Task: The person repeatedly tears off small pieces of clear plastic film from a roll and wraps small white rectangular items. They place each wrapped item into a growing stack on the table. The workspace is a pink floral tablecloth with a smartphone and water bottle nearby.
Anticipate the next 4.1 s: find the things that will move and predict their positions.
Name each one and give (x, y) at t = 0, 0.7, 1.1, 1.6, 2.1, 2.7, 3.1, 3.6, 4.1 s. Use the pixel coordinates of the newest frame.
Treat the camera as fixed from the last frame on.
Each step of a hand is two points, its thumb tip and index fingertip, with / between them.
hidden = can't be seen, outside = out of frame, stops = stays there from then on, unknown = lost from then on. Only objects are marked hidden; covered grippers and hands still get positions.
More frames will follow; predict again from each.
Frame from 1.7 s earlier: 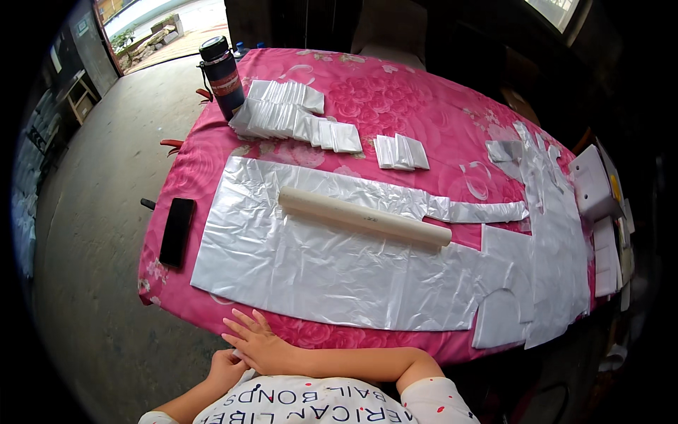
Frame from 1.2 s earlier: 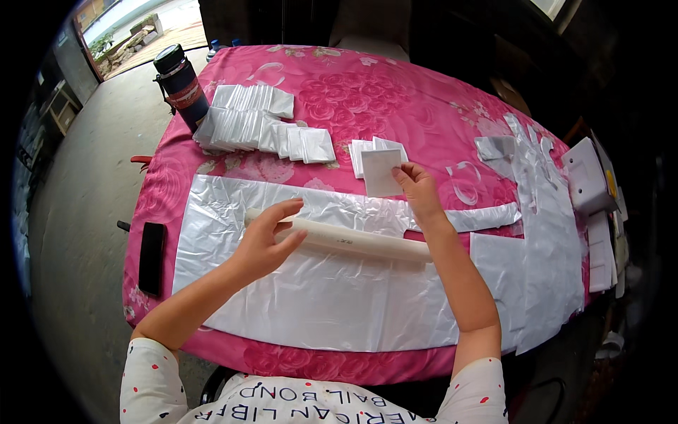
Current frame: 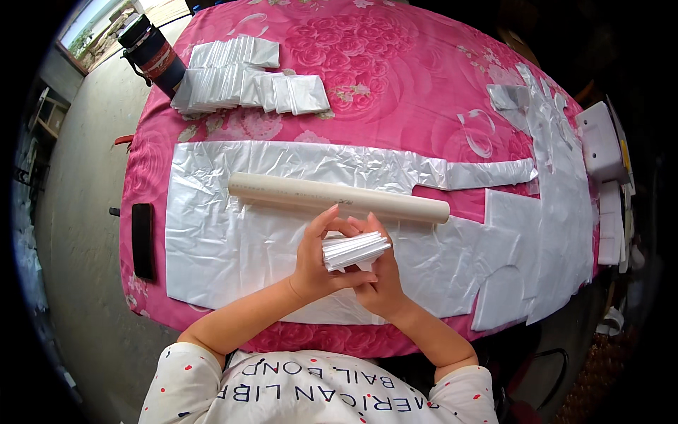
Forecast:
small stack of folded plastic bags: (355, 250) (342, 282) (349, 272) (352, 255) (277, 54) (282, 39) (270, 50) (276, 52) (276, 52)
left hand: (374, 278)/(337, 207) (360, 307)/(338, 245) (357, 289)/(345, 242) (339, 277)/(336, 246) (274, 69)/(267, 69) (292, 45)/(273, 47) (250, 38)/(242, 34) (248, 121)/(255, 100) (246, 116)/(253, 78)
right hand: (347, 269)/(370, 215) (340, 280)/(347, 249) (346, 277)/(350, 251) (354, 268)/(352, 251) (288, 96)/(319, 40) (281, 81)/(300, 33) (266, 76)/(298, 31) (309, 127)/(315, 73) (266, 118)/(292, 73)

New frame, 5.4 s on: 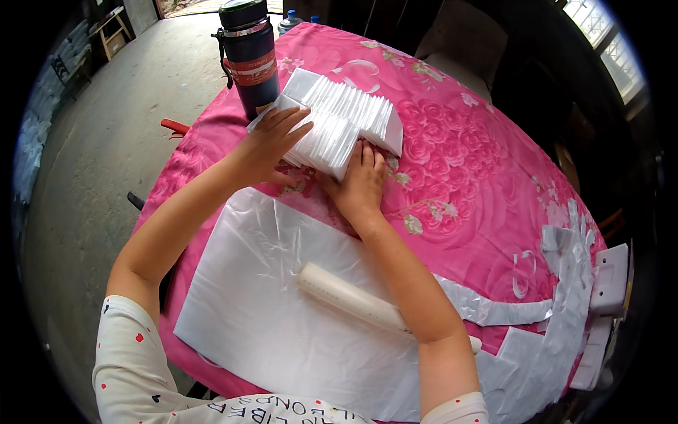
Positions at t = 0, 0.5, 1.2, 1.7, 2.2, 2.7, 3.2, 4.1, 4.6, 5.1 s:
small folded plastic bag: hidden hidden hidden (379, 185) (379, 185) (379, 185) (379, 185) (347, 181) (362, 170) hidden
left hand: (292, 178)/(313, 120) (298, 165)/(314, 106) (326, 183)/(355, 146) (332, 190)/(362, 147) (310, 269)/(327, 228) (315, 362)/(332, 341) (307, 317)/(321, 285) (281, 317)/(286, 284) (275, 317)/(278, 284) (290, 357)/(298, 330)
right hand: (321, 176)/(362, 141) (319, 176)/(362, 141) (334, 178)/(363, 145) (349, 202)/(380, 156) (368, 258)/(386, 219) (431, 315)/(439, 295) (414, 176)/(414, 190) (354, 144)/(365, 145) (350, 182)/(379, 150) (420, 335)/(436, 306)

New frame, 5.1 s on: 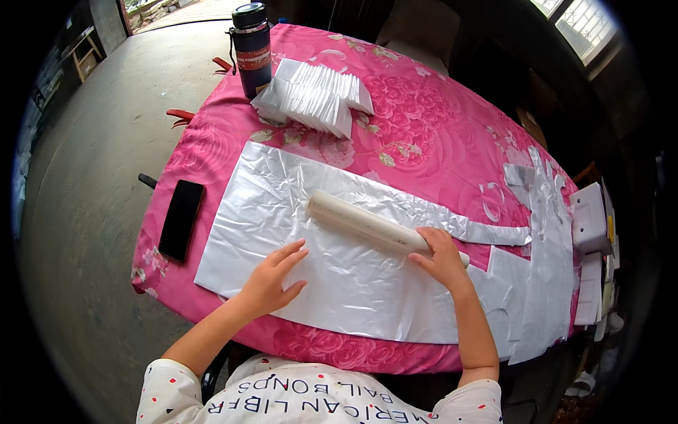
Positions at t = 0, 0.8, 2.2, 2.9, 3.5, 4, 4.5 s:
white plastic pipe: (388, 230) (410, 288) (412, 301) (421, 305) (421, 305) (421, 305) (413, 308)
thin translucent plastic bag: (352, 254) (352, 254) (348, 251) (365, 253) (367, 248) (345, 233) (335, 245)
left hand: (303, 284)/(309, 252) (396, 326)/(408, 287) (246, 246)/(249, 239) (397, 300)/(407, 271) (398, 303)/(407, 273) (404, 301)/(409, 271) (402, 280)/(411, 263)
right hand: (412, 253)/(419, 227) (473, 301)/(484, 282) (380, 364)/(398, 358) (418, 301)/(414, 310) (528, 226)/(528, 211) (272, 245)/(263, 216) (414, 306)/(422, 280)

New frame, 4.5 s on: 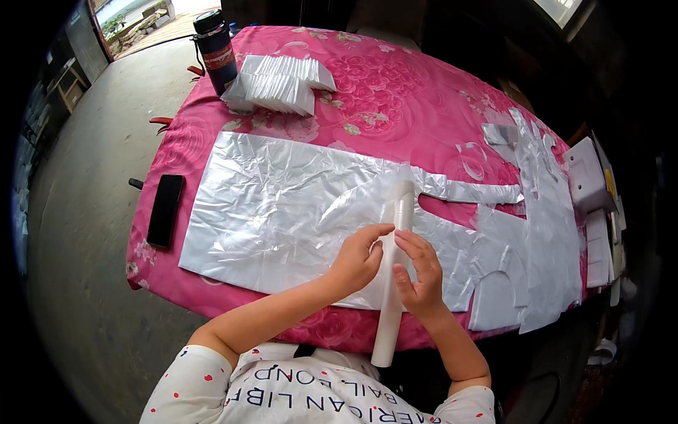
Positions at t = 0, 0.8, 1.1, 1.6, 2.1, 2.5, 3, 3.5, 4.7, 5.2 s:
white plastic pipe: (395, 270) (359, 252) (285, 247) (242, 226) (252, 230) (297, 204) (281, 207) (318, 235) (291, 303) (293, 306)
thin translucent plastic bag: (312, 217) (293, 201) (269, 218) (253, 194) (262, 192) (309, 170) (294, 183) (334, 203) (314, 277) (311, 287)
left hand: (381, 243)/(390, 226) (315, 213)/(322, 213) (222, 273)/(231, 263) (233, 309)/(206, 280) (233, 345)/(259, 311) (288, 332)/(287, 301) (290, 316)/(286, 295) (282, 356)/(317, 324) (267, 343)/(271, 336) (268, 355)/(266, 337)
right hand: (393, 266)/(398, 237) (332, 295)/(326, 256) (304, 269)/(295, 244) (215, 231)/(214, 203) (244, 223)/(239, 200) (276, 238)/(278, 185) (304, 256)/(301, 236) (315, 302)/(308, 288) (364, 255)/(363, 246) (351, 235)/(353, 242)

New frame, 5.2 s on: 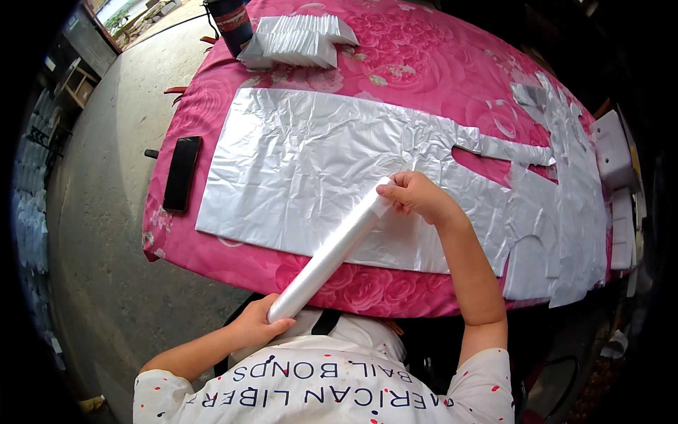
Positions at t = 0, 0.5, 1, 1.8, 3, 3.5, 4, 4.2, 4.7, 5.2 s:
white plastic pipe: (318, 269) (298, 295) (349, 238) (372, 221) (391, 148) stops
thin translucent plastic bag: (337, 247) (411, 205) (380, 196) (372, 194) (366, 217) (363, 239) (367, 203) (372, 199) (372, 200) (362, 227)
left hand: (290, 324)/(289, 304) (262, 330)/(264, 314) (327, 252)/(341, 221) (364, 310)/(368, 256) (335, 306)/(351, 293) (334, 281)/(360, 250) (352, 218)/(347, 183) (369, 252)/(368, 207) (358, 232)/(368, 199) (339, 262)/(360, 238)
right hand: (379, 188)/(382, 197) (470, 148)/(471, 151) (426, 137)/(425, 140) (381, 243)/(381, 212) (404, 186)/(389, 162) (379, 255)/(367, 238) (382, 222)/(382, 222) (381, 217)/(385, 220) (384, 222)/(373, 196) (376, 248)/(364, 238)

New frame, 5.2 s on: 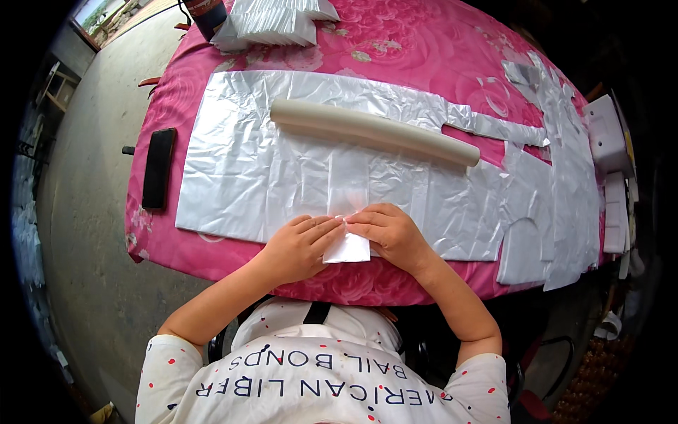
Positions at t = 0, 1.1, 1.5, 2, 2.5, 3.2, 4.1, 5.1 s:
white plastic pipe: (376, 129) (376, 129) (376, 129) (376, 129) (376, 129) (376, 129) (365, 132) (272, 61)
thin translucent plastic bag: (347, 214) (352, 202) (350, 185) (359, 189) (352, 245) (313, 211) (384, 53) (384, 53)
left hand: (325, 252)/(346, 226) (328, 220)/(338, 203) (333, 200)/(322, 170) (378, 216)/(357, 156) (349, 289)/(360, 220) (296, 254)/(270, 192) (245, 134)/(245, 110) (206, 74)/(206, 58)
right hand: (364, 235)/(350, 226) (368, 215)/(368, 210) (363, 187)/(372, 205) (364, 195)/(372, 207) (387, 239)/(395, 229) (332, 224)/(329, 211) (360, 167)/(354, 118) (304, 71)/(299, 40)

